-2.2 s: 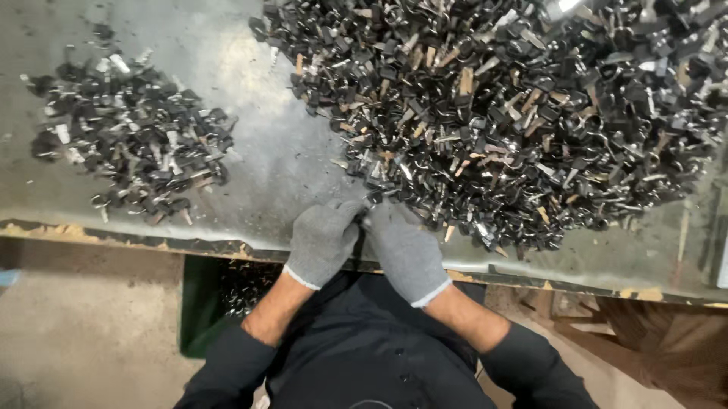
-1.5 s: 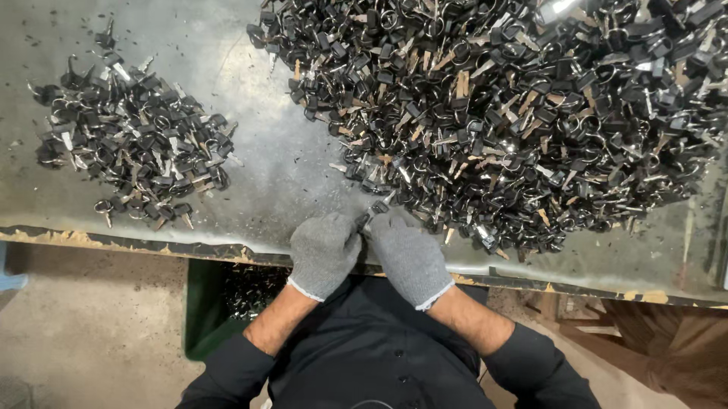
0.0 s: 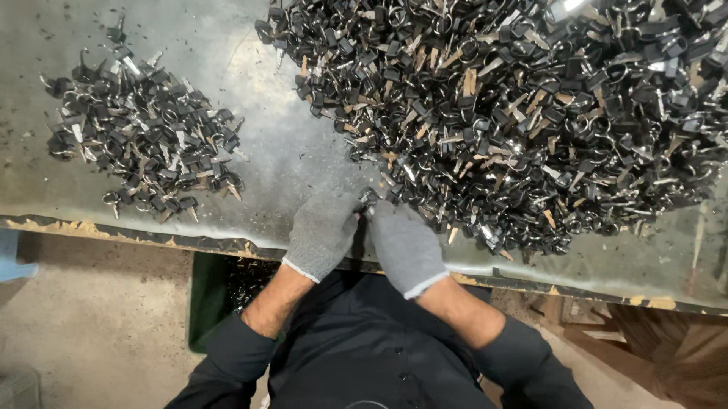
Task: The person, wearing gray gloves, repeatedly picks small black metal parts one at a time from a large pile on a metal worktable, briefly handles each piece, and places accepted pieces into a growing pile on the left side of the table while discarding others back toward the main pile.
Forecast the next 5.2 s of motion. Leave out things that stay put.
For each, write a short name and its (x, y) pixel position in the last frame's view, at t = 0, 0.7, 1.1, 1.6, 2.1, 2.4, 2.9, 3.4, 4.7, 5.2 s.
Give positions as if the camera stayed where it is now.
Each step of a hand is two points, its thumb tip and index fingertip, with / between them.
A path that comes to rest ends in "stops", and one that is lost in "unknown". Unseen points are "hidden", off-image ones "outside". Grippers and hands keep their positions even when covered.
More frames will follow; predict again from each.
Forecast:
small metal trimming blade: (371, 211) hidden hidden (372, 225) (396, 214) (373, 209) hidden hidden (382, 216) (375, 222)
left hand: (354, 216)/(358, 201) (356, 214)/(359, 195) (354, 220)/(352, 207) (359, 228)/(358, 215) (364, 209)/(362, 193) (354, 215)/(352, 208) (355, 211)/(359, 193) (359, 217)/(360, 209) (358, 218)/(352, 207) (358, 228)/(355, 232)
right hand: (374, 222)/(384, 213) (386, 229)/(385, 210) (375, 222)/(387, 199) (370, 237)/(382, 221) (389, 232)/(399, 219) (370, 224)/(384, 214) (389, 221)/(392, 209) (384, 222)/(391, 217) (391, 230)/(397, 220) (370, 244)/(377, 236)

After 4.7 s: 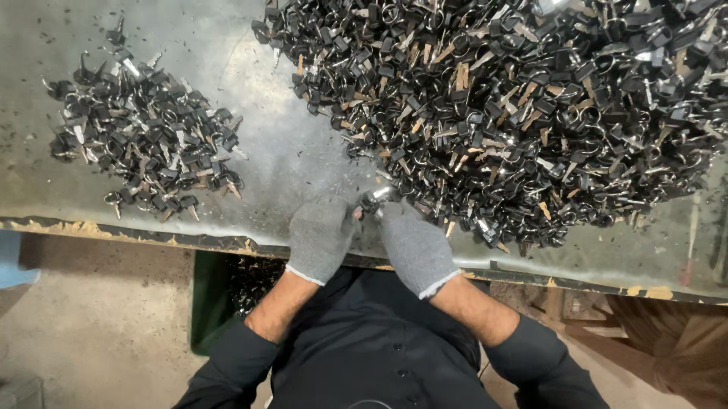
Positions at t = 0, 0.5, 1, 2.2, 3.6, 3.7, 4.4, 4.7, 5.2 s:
black-headed keys on a ring: (373, 199) (371, 201) (242, 158) hidden hidden hidden hidden hidden hidden
left hand: (356, 215)/(350, 204) (356, 226)/(354, 229) (342, 174)/(320, 166) (357, 214)/(354, 202) (355, 213)/(353, 205) (355, 214)/(355, 205) (350, 212)/(357, 191) (352, 215)/(351, 188) (354, 220)/(355, 212)
right hand: (389, 226)/(395, 216) (369, 241)/(376, 232) (381, 230)/(390, 213) (372, 226)/(378, 211) (381, 217)/(389, 206) (379, 217)/(387, 206) (371, 220)/(377, 209) (364, 219)/(373, 212) (382, 223)/(389, 217)

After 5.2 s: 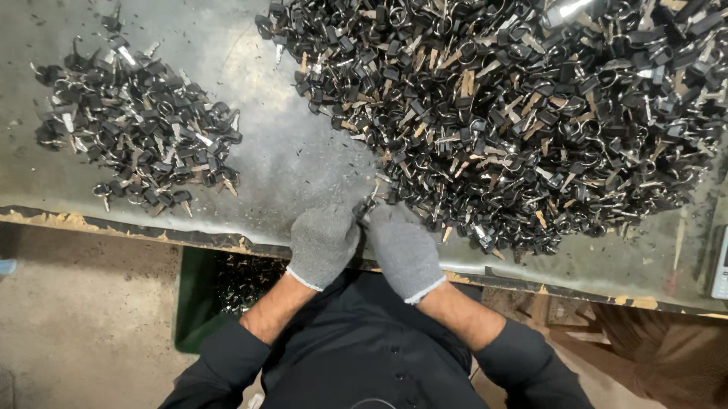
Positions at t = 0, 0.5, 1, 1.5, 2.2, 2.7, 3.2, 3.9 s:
black-headed keys on a ring: (369, 204) (360, 207) (367, 195) (362, 200) (360, 201) (366, 202) (322, 198) (233, 180)
small metal trimming blade: (373, 206) (377, 209) (387, 212) hidden hidden (376, 215) (371, 222) (381, 218)
left hand: (351, 222)/(352, 213) (356, 227)/(339, 230) (353, 200)/(356, 179) (350, 212)/(349, 198) (345, 212)/(353, 191) (351, 218)/(344, 208) (340, 188)/(339, 182) (362, 207)/(355, 186)

